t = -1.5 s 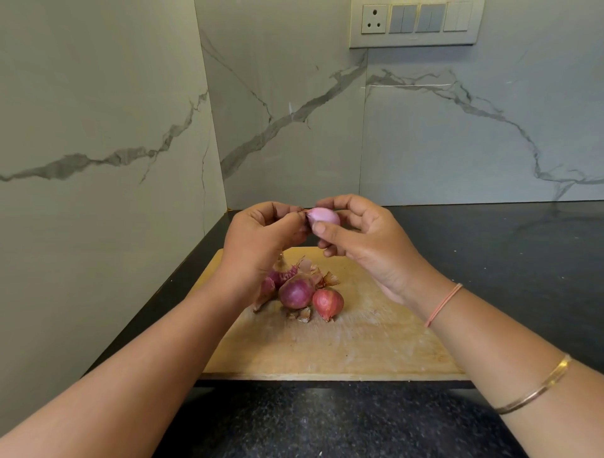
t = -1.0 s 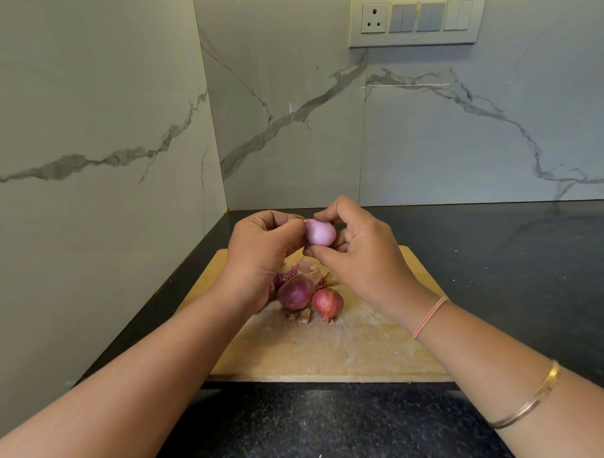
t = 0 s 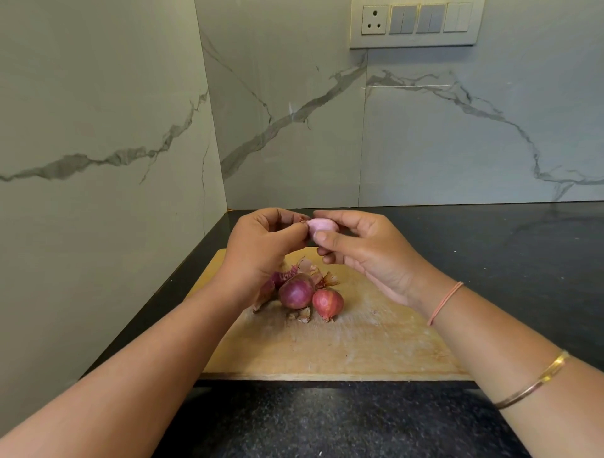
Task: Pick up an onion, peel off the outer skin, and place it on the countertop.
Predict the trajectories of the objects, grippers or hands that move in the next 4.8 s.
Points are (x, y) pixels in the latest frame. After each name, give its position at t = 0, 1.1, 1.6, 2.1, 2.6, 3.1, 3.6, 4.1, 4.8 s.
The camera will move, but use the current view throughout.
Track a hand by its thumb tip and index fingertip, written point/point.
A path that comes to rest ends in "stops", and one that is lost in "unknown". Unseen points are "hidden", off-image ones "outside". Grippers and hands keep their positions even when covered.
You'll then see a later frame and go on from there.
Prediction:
left hand: (307, 226)/(311, 224) (301, 223)/(307, 227) (307, 224)/(307, 231) (307, 224)/(310, 230) (306, 227)/(308, 228) (306, 223)/(310, 227) (298, 208)/(307, 217) (308, 224)/(314, 224) (306, 227)/(306, 229)
right hand: (315, 238)/(309, 220) (325, 220)/(310, 231) (337, 208)/(316, 231) (315, 236)/(314, 223) (310, 239)/(314, 214) (322, 223)/(314, 214) (329, 214)/(320, 219) (310, 239)/(327, 220) (321, 217)/(311, 224)

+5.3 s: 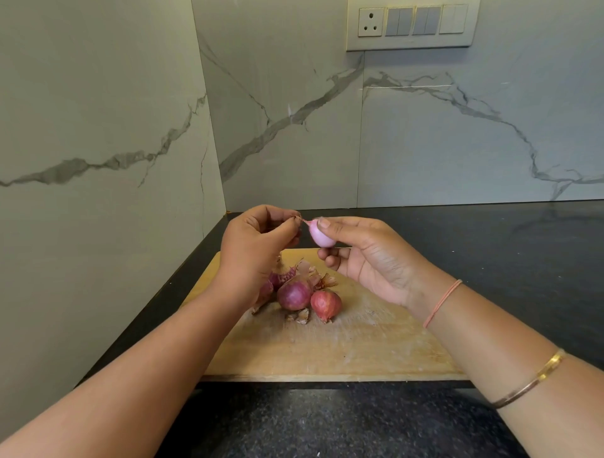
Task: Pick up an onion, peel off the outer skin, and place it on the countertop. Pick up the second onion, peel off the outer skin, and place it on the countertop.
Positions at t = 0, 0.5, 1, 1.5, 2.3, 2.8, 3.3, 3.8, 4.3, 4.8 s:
small pale pink peeled onion: (323, 232) (321, 232) (323, 231) (337, 247) (427, 258) (422, 252) stops
small reddish onion: (326, 304) (326, 304) (326, 304) (326, 304) (326, 304) (326, 304) (326, 304) (329, 269) (308, 250) (306, 248)
left hand: (296, 220)/(299, 217) (303, 223)/(313, 218) (297, 222)/(302, 226) (278, 225)/(282, 219) (245, 261)/(256, 248) (247, 252)/(253, 245) (254, 257)/(250, 248) (257, 228)/(247, 241) (300, 259)/(301, 238) (291, 240)/(294, 240)
right hand: (317, 222)/(307, 227) (315, 227)/(311, 224) (324, 214)/(306, 226) (332, 253)/(335, 234) (432, 265)/(425, 264) (411, 247)/(421, 226) (303, 276)/(315, 277) (316, 253)/(314, 258) (310, 257)/(296, 239) (301, 264)/(296, 238)

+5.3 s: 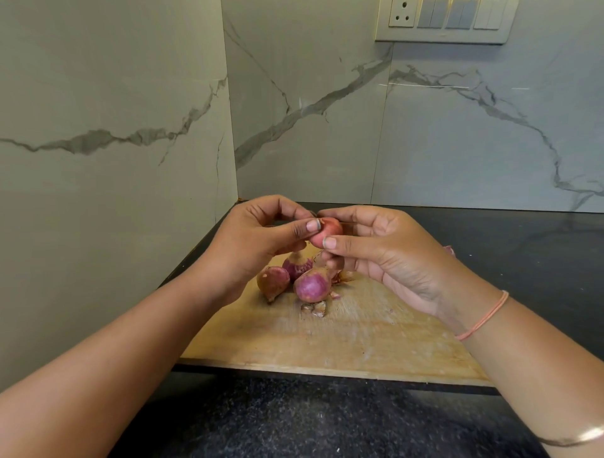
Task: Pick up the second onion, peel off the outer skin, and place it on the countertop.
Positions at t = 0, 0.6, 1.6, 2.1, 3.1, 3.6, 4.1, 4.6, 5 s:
left hand: (317, 226)/(317, 224) (296, 217)/(301, 208) (289, 212)/(295, 216) (319, 230)/(327, 202) (292, 216)/(291, 189) (318, 237)/(327, 223) (306, 227)/(317, 224) (315, 231)/(316, 231) (296, 219)/(300, 220)
right hand: (323, 249)/(316, 220) (329, 236)/(321, 210) (327, 239)/(319, 209) (326, 241)/(327, 215) (329, 241)/(323, 215) (319, 252)/(321, 227) (321, 248)/(313, 222) (316, 241)/(316, 220) (320, 244)/(322, 213)

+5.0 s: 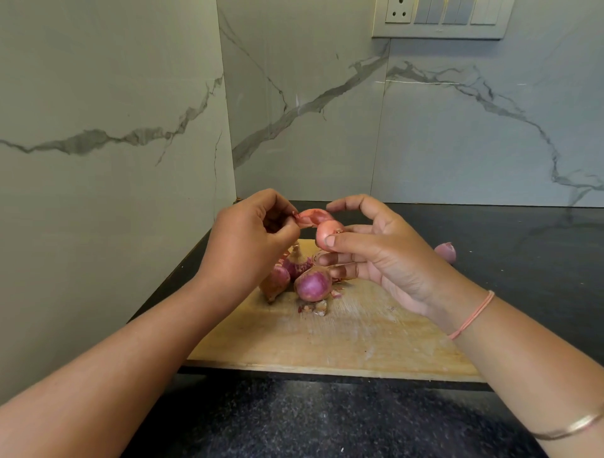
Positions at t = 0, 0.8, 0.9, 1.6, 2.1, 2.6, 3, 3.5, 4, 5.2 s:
small reddish onion: (329, 234) (343, 229) (347, 231) (337, 231) (331, 238) (341, 225) (330, 234) (326, 238) (324, 234) (327, 229)
large piece of red onion skin: (311, 217) (296, 224) (298, 228) (297, 269) (295, 303) stops
left hand: (296, 218)/(300, 218) (285, 220)/(286, 217) (285, 223)/(288, 218) (311, 242)/(320, 218) (319, 251)/(322, 235) (301, 245)/(316, 240) (315, 228)/(326, 224) (313, 232)/(318, 234) (303, 222)/(311, 223) (330, 233)/(327, 209)
right hand: (320, 243)/(322, 211) (334, 228)/(325, 223) (337, 228)/(337, 230) (332, 243)/(333, 221) (327, 254)/(328, 227) (337, 245)/(331, 214) (320, 253)/(322, 219) (311, 259)/(311, 223) (321, 245)/(319, 217) (323, 246)/(321, 216)

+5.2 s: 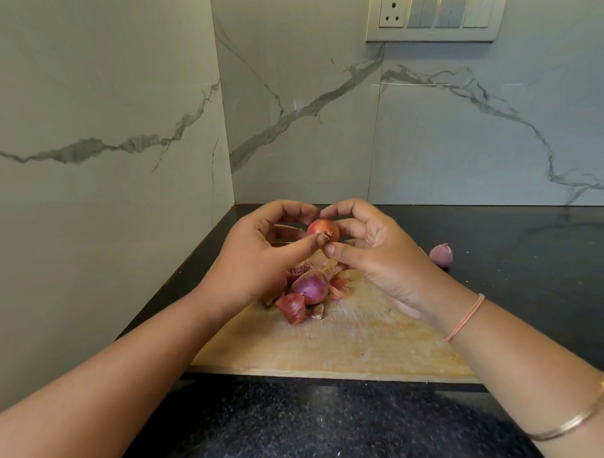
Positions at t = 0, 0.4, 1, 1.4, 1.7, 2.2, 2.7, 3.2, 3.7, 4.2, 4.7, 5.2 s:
left hand: (325, 237)/(322, 212) (313, 229)/(312, 223) (309, 222)/(315, 223) (317, 234)/(318, 224) (316, 234)/(317, 236) (305, 239)/(308, 240) (305, 225)/(310, 221) (305, 223)/(310, 225) (311, 229)/(316, 227) (295, 224)/(297, 227) (316, 231)/(314, 224) (312, 237)/(310, 233)
right hand: (319, 250)/(316, 220) (314, 244)/(315, 216) (331, 232)/(314, 220) (316, 254)/(318, 217) (314, 256)/(311, 223) (308, 259)/(309, 229) (315, 249)/(316, 216) (314, 243)/(316, 216) (313, 251)/(315, 223) (311, 252)/(310, 221) (319, 251)/(310, 220) (317, 253)/(307, 218)

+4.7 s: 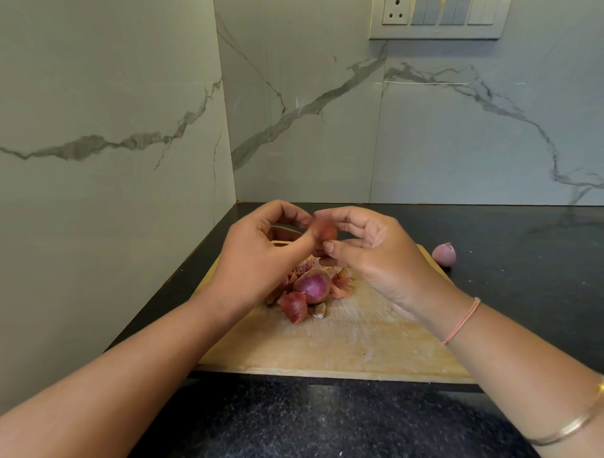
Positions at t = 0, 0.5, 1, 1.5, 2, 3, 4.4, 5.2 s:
left hand: (319, 230)/(317, 222) (314, 235)/(312, 231) (311, 235)/(307, 221) (315, 232)/(307, 199) (308, 231)/(299, 197) (312, 235)/(321, 227) (320, 236)/(328, 219) (315, 233)/(327, 220)
right hand: (321, 250)/(312, 218) (319, 252)/(309, 217) (313, 253)/(305, 219) (317, 246)/(313, 213) (312, 245)/(309, 214) (324, 242)/(317, 218) (331, 228)/(314, 223) (331, 227)/(316, 224)

